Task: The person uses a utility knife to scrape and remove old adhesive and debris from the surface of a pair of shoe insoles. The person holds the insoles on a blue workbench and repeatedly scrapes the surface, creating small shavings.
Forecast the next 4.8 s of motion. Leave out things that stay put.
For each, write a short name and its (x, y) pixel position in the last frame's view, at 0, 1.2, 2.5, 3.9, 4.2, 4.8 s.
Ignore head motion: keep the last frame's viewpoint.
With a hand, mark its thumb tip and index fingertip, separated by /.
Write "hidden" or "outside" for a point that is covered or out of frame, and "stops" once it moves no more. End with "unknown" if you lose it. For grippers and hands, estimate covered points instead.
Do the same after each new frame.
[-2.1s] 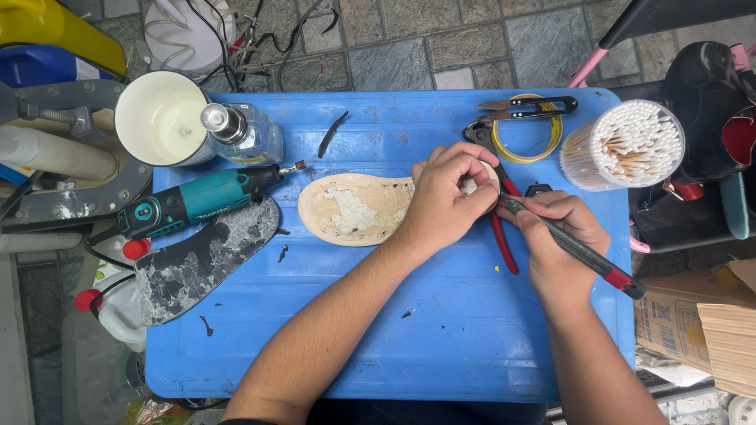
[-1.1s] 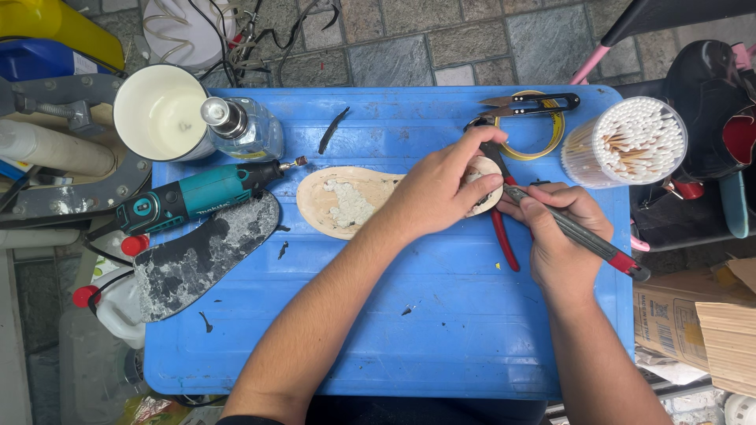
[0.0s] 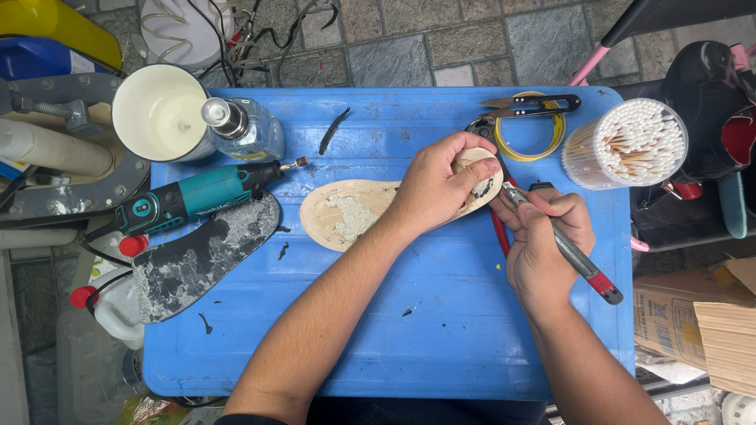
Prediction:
beige shoe sole: (402, 204) (411, 217) stops
grey and red utility knife: (562, 242) (586, 227) (588, 222) (572, 247) (572, 247) (554, 253)
left hand: (495, 165)/(492, 152) (501, 185)/(504, 163) (498, 198)/(505, 173) (495, 179)/(500, 162) (490, 181)/(496, 166) (512, 179)/(493, 163)
right hand: (529, 203)/(536, 205) (547, 196)/(556, 193) (544, 193)/(553, 192) (533, 211)/(542, 215) (531, 211)/(541, 217) (520, 213)/(531, 215)

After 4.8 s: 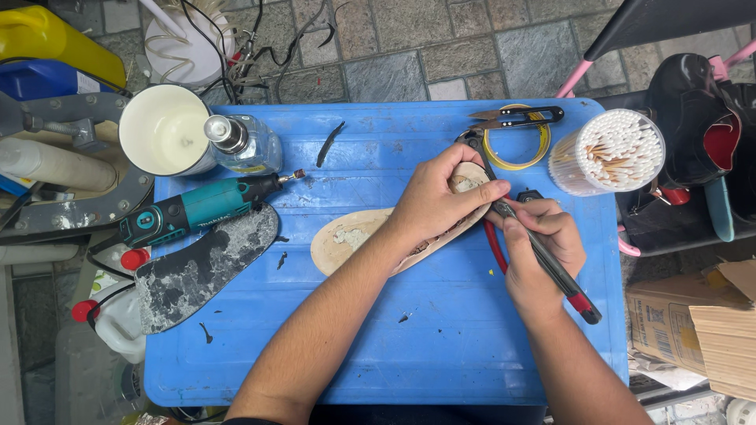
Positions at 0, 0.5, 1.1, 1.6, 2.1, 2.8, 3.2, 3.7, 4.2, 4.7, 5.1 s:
grey and red utility knife: (545, 259) (556, 251) (564, 243) (568, 239) (575, 239) (567, 240) (574, 245) (571, 237) (571, 241) (581, 246) (585, 245)
left hand: (503, 188)/(484, 173) (495, 188)/(490, 176) (495, 194)/(492, 181) (497, 195)/(492, 184) (496, 198)/(493, 185) (497, 202)/(494, 190) (496, 204)/(493, 193) (497, 205)/(496, 192) (498, 206)/(497, 194) (496, 208)/(494, 196) (498, 202)/(496, 172)
right hand: (511, 220)/(522, 222) (520, 214)/(529, 216) (526, 206)/(534, 206) (522, 210)/(529, 212) (532, 206)/(543, 208) (519, 211)/(525, 213) (524, 217)/(532, 225) (524, 209)/(533, 209) (519, 213)/(527, 215) (525, 220)/(535, 223) (530, 219)/(536, 219)

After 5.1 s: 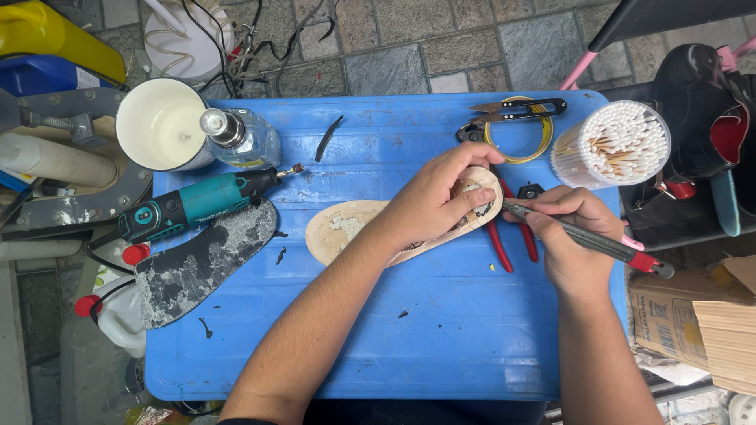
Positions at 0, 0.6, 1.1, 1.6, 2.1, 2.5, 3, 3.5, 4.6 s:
beige shoe sole: (405, 221) (382, 225) (361, 236) (362, 232) (364, 231) (368, 232) (365, 234) (385, 211) (374, 189)
grey and red utility knife: (587, 238) (546, 253) (527, 254) (520, 244) (521, 241) (528, 246) (543, 236) (576, 241) (535, 262)
left hand: (498, 195)/(497, 164) (478, 183)/(464, 199) (443, 202)/(446, 220) (448, 200)/(448, 219) (451, 199)/(451, 213) (444, 198)/(443, 215) (478, 240)/(434, 190) (437, 266)/(459, 207) (437, 234)/(430, 232)
right hand: (531, 212)/(538, 212) (496, 225)/(511, 223) (478, 230)/(487, 228) (476, 213)/(485, 210) (473, 213)/(481, 217) (482, 214)/(491, 216) (505, 202)/(512, 205) (567, 202)/(545, 193) (513, 232)/(506, 214)

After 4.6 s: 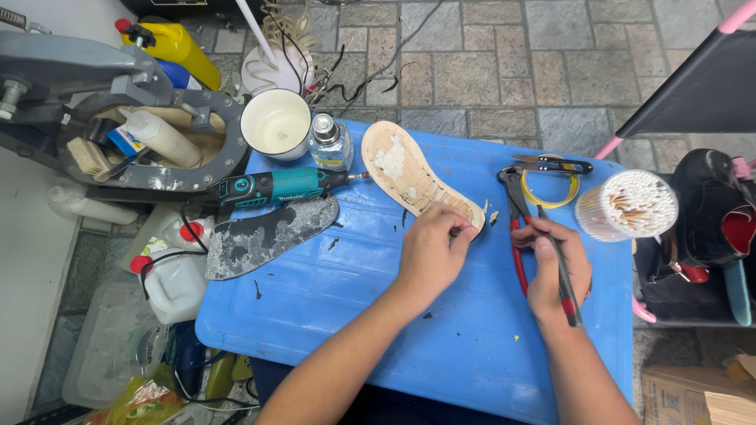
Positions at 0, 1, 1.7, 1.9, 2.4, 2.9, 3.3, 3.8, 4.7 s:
beige shoe sole: (418, 185) (396, 165) (394, 162) (396, 163) (397, 163) (393, 163) (394, 166) (389, 164) (465, 243)
grey and red utility knife: (560, 269) (498, 265) (492, 261) (503, 262) (490, 263) (537, 267) (536, 259) (566, 256) (591, 248)
left hand: (471, 233)/(464, 231) (424, 237)/(421, 237) (421, 234)/(418, 237) (423, 236)/(420, 239) (423, 234)/(421, 237) (428, 264)/(424, 245) (423, 252)/(422, 242) (442, 253)/(460, 228) (552, 177)/(554, 169)
right hand: (543, 239)/(537, 223) (466, 257)/(463, 245) (461, 255)/(459, 246) (470, 251)/(469, 245) (459, 256)/(457, 251) (514, 243)/(500, 231) (519, 247)/(497, 221) (546, 223)/(531, 207) (548, 228)/(577, 201)

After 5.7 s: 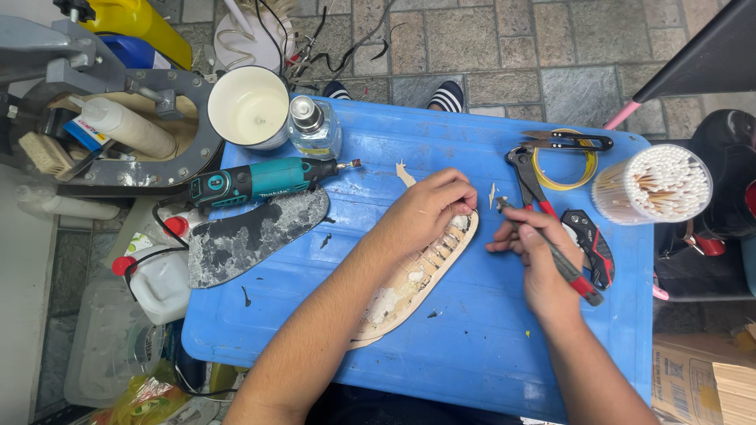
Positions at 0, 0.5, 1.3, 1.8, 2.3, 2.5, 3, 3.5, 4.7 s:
grey and red utility knife: (550, 251) (558, 223) (547, 201) (550, 214) (561, 218) (556, 206) (564, 207) (549, 204) (556, 210)
right hand: (524, 224)/(508, 209) (512, 209)/(505, 204) (504, 195)/(490, 198) (508, 205)/(495, 208) (517, 204)/(505, 206) (515, 197)/(505, 194) (515, 199)/(513, 191) (503, 199)/(499, 194) (511, 207)/(506, 206)

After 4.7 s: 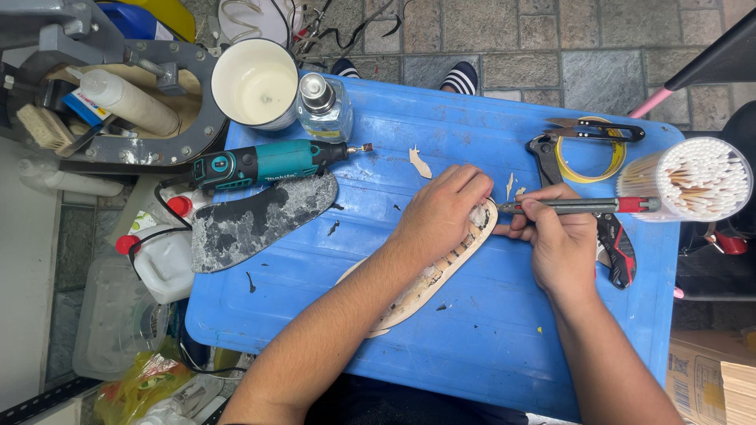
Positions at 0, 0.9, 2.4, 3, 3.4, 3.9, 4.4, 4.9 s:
grey and red utility knife: (579, 207) (570, 195) (561, 245) (551, 256) (553, 259) (551, 267) (560, 250) (556, 248)
left hand: (477, 203)/(483, 194) (478, 204)/(482, 193) (483, 192)/(482, 192) (479, 190)/(481, 192) stops
right hand: (530, 201)/(524, 200) (529, 187)/(519, 185) (517, 215)/(521, 215) (514, 224)/(517, 224) (519, 228)/(523, 230) (515, 235)/(522, 237) (525, 219)/(531, 216) (519, 219)/(523, 217)

